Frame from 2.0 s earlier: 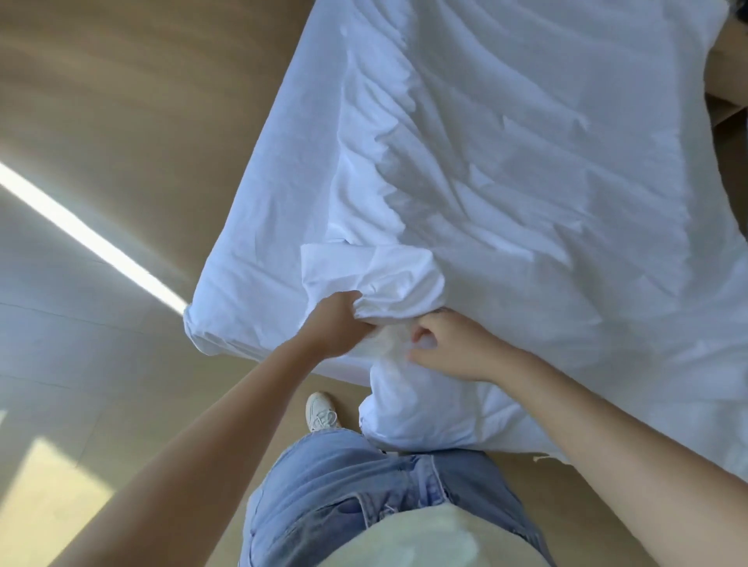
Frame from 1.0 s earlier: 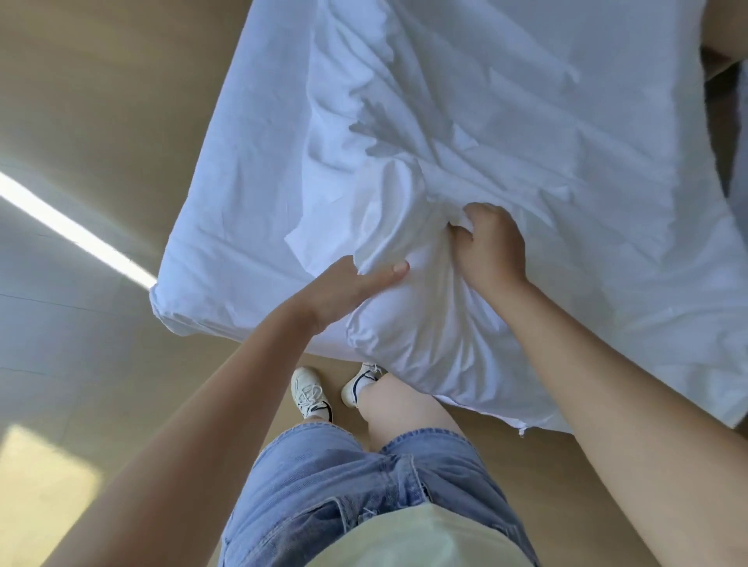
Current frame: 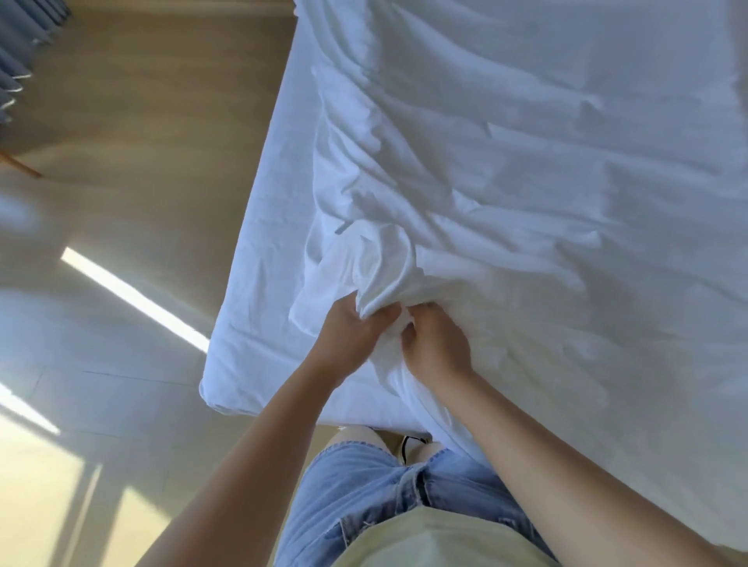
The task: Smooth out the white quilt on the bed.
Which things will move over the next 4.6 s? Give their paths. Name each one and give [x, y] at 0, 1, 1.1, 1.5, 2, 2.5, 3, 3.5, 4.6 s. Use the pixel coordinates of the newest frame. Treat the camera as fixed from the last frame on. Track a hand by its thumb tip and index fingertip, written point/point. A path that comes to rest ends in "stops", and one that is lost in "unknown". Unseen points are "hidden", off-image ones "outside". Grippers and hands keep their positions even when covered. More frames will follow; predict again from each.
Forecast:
white quilt: [538, 234] [492, 208] [485, 208] [477, 201] [480, 202] [477, 208] [449, 210] [442, 240] [464, 277]
left hand: [394, 304]/[396, 299] [340, 325]/[334, 346] [339, 335]/[334, 355] [353, 329]/[351, 324] [367, 310]/[362, 320] [351, 348]/[336, 332] [242, 295]/[252, 278] [280, 373]/[279, 385] [270, 302]/[280, 313]
right hand: [410, 318]/[404, 306] [370, 328]/[354, 316] [373, 332]/[352, 316] [378, 318]/[368, 304] [378, 313]/[370, 315] [373, 330]/[360, 338] [355, 352]/[353, 356] [338, 410]/[338, 408] [330, 345]/[325, 337]

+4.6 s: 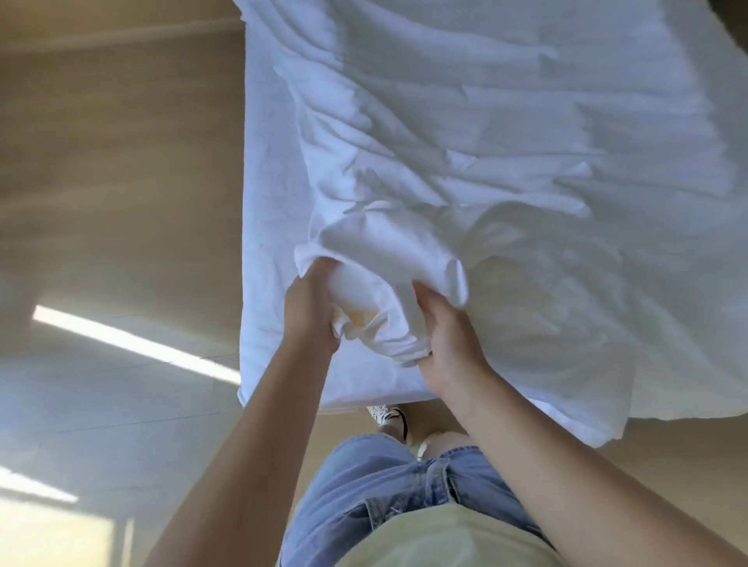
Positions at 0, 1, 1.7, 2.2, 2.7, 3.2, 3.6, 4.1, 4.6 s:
white quilt: [526, 187] [284, 313] [284, 322] [324, 256] [316, 253] [256, 257] [283, 267] [353, 299] [376, 324]
left hand: [339, 260]/[346, 271] [61, 428]/[68, 423] [158, 407]/[174, 409] [255, 319]/[257, 332] [228, 322]/[231, 330] [131, 315]/[129, 319] [226, 340]/[242, 312] [319, 443]/[354, 384] [291, 454]/[323, 442]
right hand: [407, 286]/[393, 286] [316, 446]/[307, 445] [223, 381]/[219, 402] [236, 302]/[249, 309] [269, 289]/[309, 304] [134, 293]/[187, 283] [244, 359]/[273, 366] [388, 418]/[382, 447] [360, 468]/[348, 466]

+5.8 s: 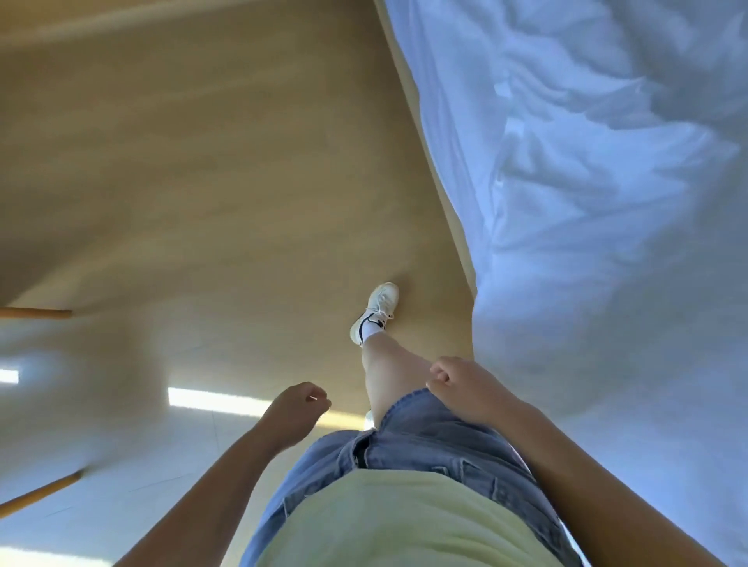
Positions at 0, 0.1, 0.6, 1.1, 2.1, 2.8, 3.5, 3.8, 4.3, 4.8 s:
white quilt: [619, 222] [619, 222] [619, 222] [619, 222] outside outside outside outside outside outside
left hand: [326, 402]/[326, 402] [314, 350]/[313, 352] [273, 88]/[280, 91] outside outside outside outside outside outside outside
right hand: [431, 378]/[436, 384] [416, 323]/[424, 333] [370, 68]/[372, 81] outside outside outside outside outside outside outside

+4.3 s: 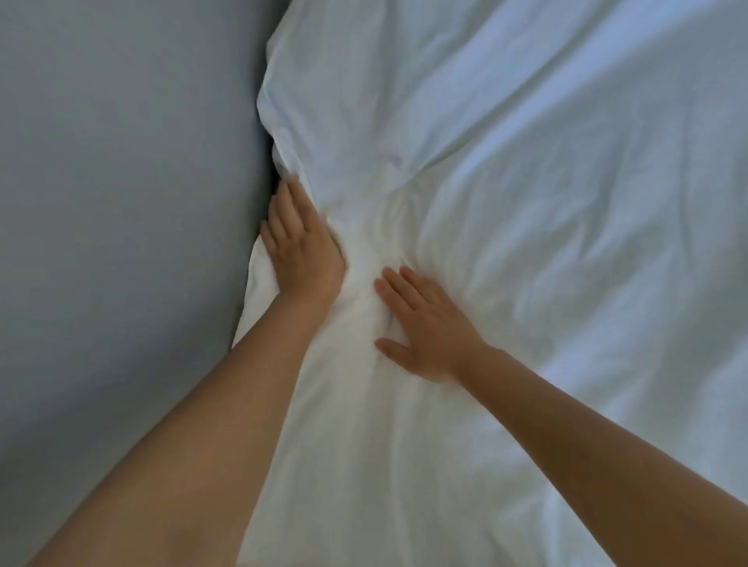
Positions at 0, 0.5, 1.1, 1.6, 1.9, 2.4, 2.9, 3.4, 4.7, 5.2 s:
white quilt: [526, 257] [516, 318] [535, 394] [651, 470] outside outside outside outside outside outside
left hand: [321, 228]/[287, 181] [468, 471]/[438, 418] [527, 536]/[519, 514] outside outside outside outside outside outside outside
right hand: [373, 333]/[377, 267] [507, 489]/[498, 483] [545, 478]/[553, 488] outside outside outside outside outside outside outside

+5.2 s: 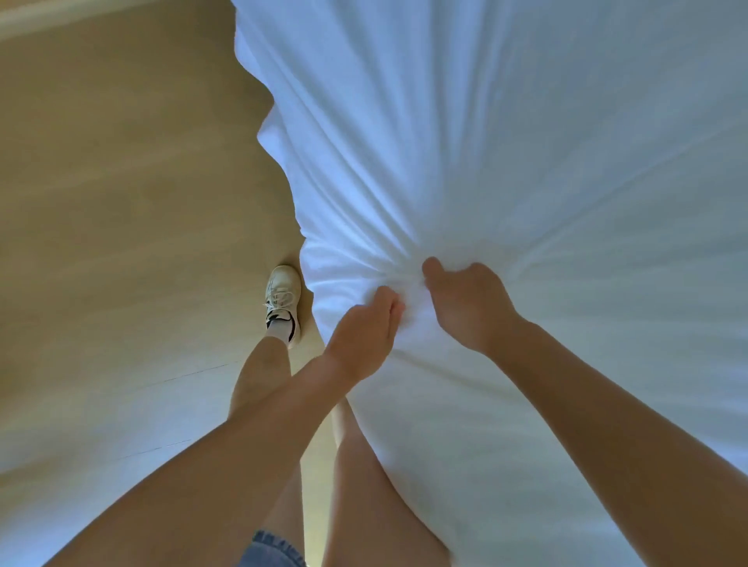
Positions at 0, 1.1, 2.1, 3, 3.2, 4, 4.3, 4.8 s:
white quilt: [538, 222] [565, 414] [554, 467] [507, 503] [517, 489] outside outside outside
left hand: [397, 304]/[388, 312] [410, 432]/[414, 419] [426, 453]/[430, 448] [345, 536]/[336, 508] [369, 478]/[359, 467] outside outside outside
right hand: [454, 300]/[441, 281] [473, 428]/[472, 417] [454, 462]/[461, 462] [468, 527]/[486, 492] outside/[437, 535] outside outside outside

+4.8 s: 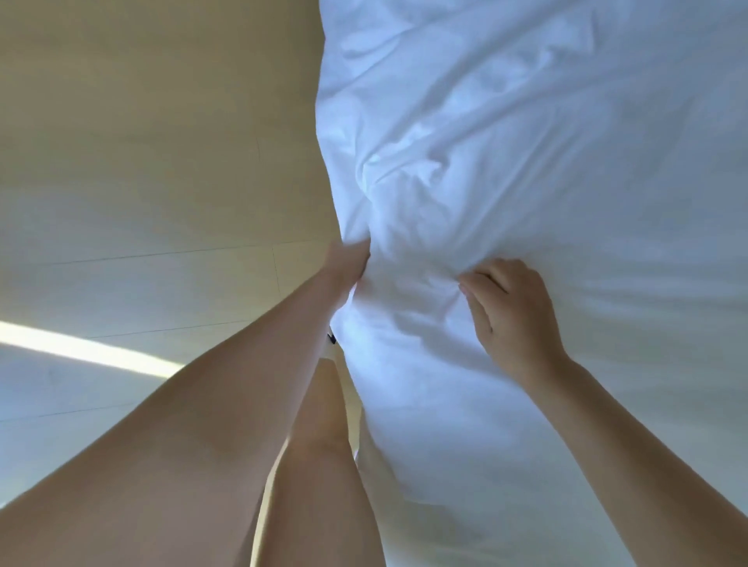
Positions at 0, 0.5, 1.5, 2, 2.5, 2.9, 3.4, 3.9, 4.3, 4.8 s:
white quilt: [549, 246] [527, 331] [562, 422] [538, 428] [521, 428] [503, 460] [496, 486] [520, 542] [534, 560] [540, 554]
left hand: [381, 234]/[381, 241] [321, 303]/[348, 285] [365, 395]/[360, 363] [375, 356]/[382, 355] [355, 428]/[342, 395] [384, 416]/[389, 425] [364, 441]/[378, 442] [364, 509]/[368, 535] [364, 522]/[364, 525] [363, 514]/[354, 504]
right hand: [480, 292]/[473, 290] [473, 278]/[475, 283] [652, 360]/[663, 353] [498, 449]/[499, 447] [535, 507]/[545, 518] [514, 479]/[521, 486] [480, 554]/[501, 514] [483, 540]/[482, 540] outside/[491, 555] outside

